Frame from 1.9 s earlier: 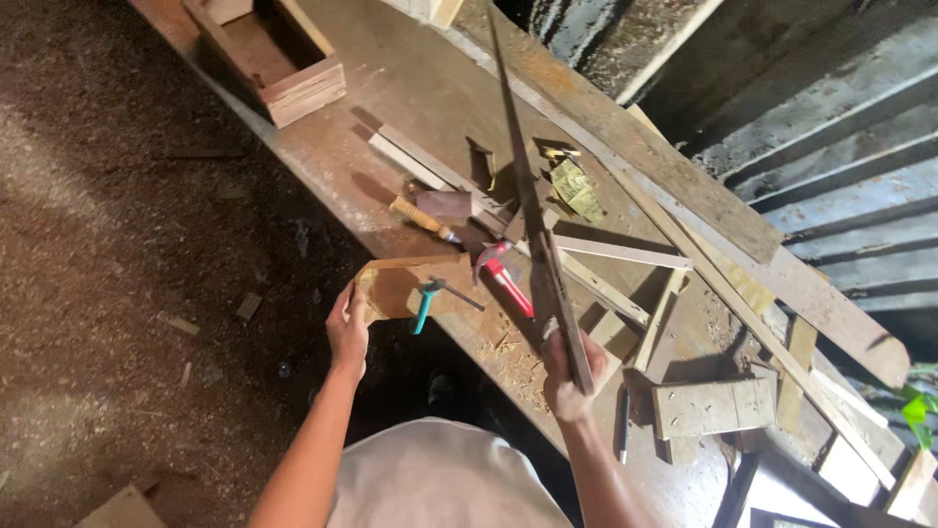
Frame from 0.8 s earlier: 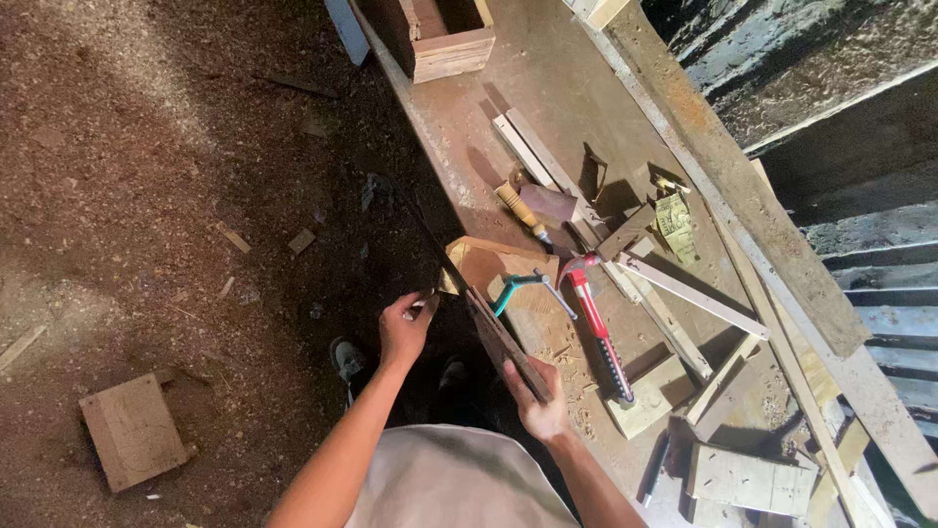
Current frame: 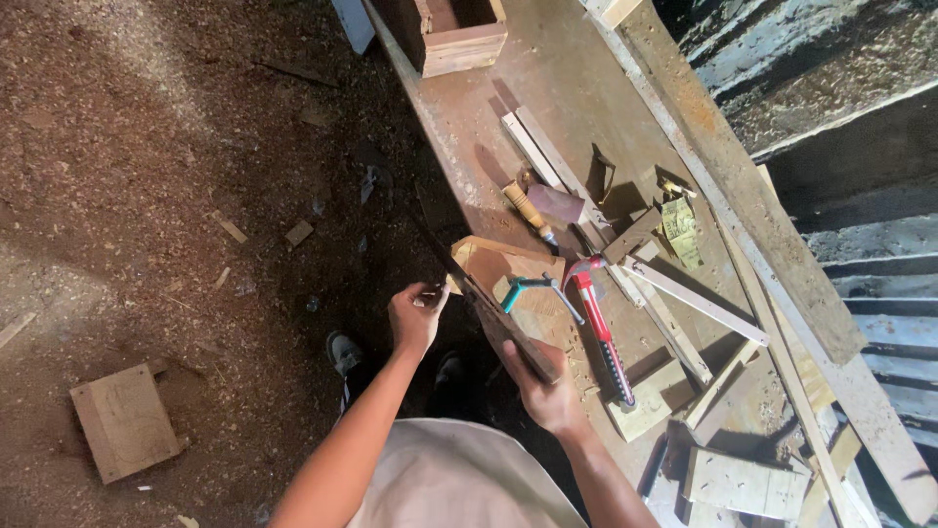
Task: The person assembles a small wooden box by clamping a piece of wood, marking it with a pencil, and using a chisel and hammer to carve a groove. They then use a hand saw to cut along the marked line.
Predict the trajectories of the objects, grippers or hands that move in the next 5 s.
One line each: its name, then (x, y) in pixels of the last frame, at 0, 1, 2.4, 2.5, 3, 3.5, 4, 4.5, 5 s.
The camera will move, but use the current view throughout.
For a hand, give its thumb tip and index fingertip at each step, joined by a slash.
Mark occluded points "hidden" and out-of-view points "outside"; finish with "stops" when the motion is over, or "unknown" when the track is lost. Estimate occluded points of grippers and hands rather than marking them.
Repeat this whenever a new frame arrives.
hand saw with wooden handle: (460, 276) (444, 246) (441, 244) (445, 243) (457, 263) (468, 282) (476, 294) (492, 314) (478, 299)
left hand: (448, 288)/(441, 293) (443, 304)/(438, 299) (408, 298)/(412, 296) (407, 297)/(413, 296) (406, 293)/(411, 292) stops
right hand: (509, 349)/(520, 371) (491, 312)/(497, 331) (493, 308)/(498, 332) (494, 306)/(498, 331) (502, 327)/(510, 347) (511, 346)/(521, 368) (530, 369)/(542, 391) (542, 387)/(551, 410) (529, 367)/(544, 387)

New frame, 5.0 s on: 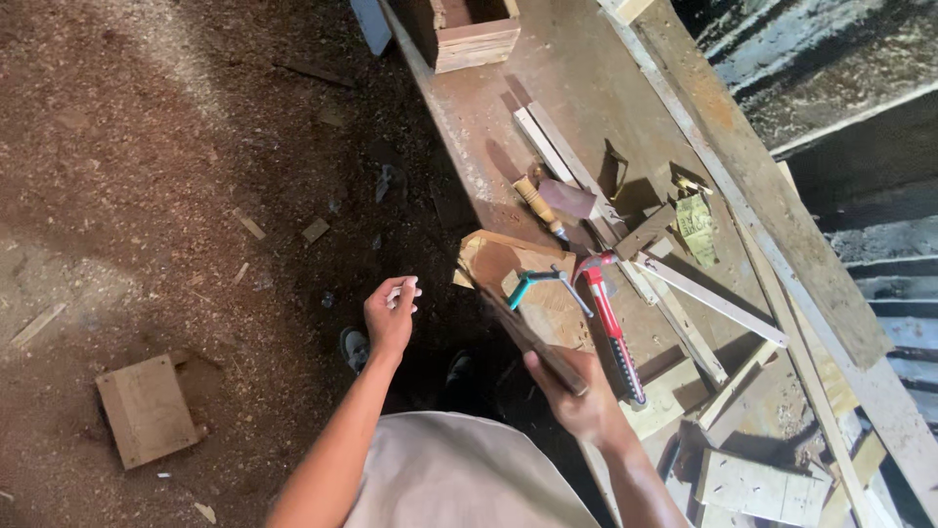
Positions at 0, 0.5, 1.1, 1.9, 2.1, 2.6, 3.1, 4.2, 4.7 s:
hand saw with wooden handle: (482, 290) (494, 296) (490, 306) (480, 293) (473, 289) (456, 278) (469, 283) (479, 285) (486, 281)
left hand: (412, 281)/(417, 281) (440, 280)/(438, 278) (456, 276)/(446, 280) (450, 277)/(445, 277) (451, 277)/(450, 276) (452, 277)/(452, 279) (453, 275)/(451, 276) stops
right hand: (531, 359)/(546, 381) (539, 363)/(550, 386) (535, 382)/(550, 402) (520, 366)/(532, 378) (509, 367)/(525, 383) (488, 355)/(504, 369) (499, 352)/(510, 367) (506, 356)/(515, 371) (526, 353)/(534, 376)

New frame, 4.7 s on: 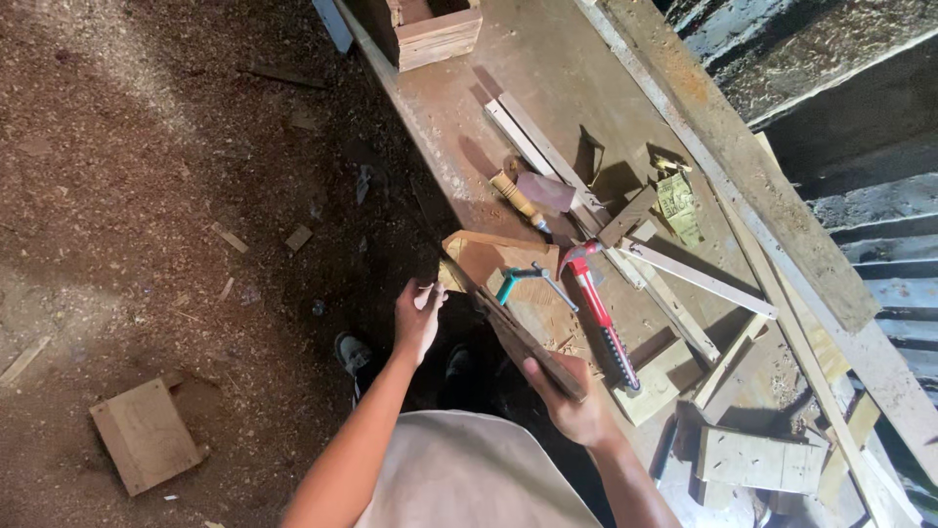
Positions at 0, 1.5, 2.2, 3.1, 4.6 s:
hand saw with wooden handle: (479, 293) (479, 314) (474, 304) (480, 308) (444, 289)
left hand: (439, 285)/(437, 286) (445, 287)/(443, 286) (446, 288)/(443, 287) (438, 284)/(435, 292) (426, 299)/(429, 287)
right hand: (527, 364)/(538, 385) (524, 391)/(538, 409) (516, 386)/(528, 402) (520, 376)/(529, 393) (486, 365)/(499, 382)

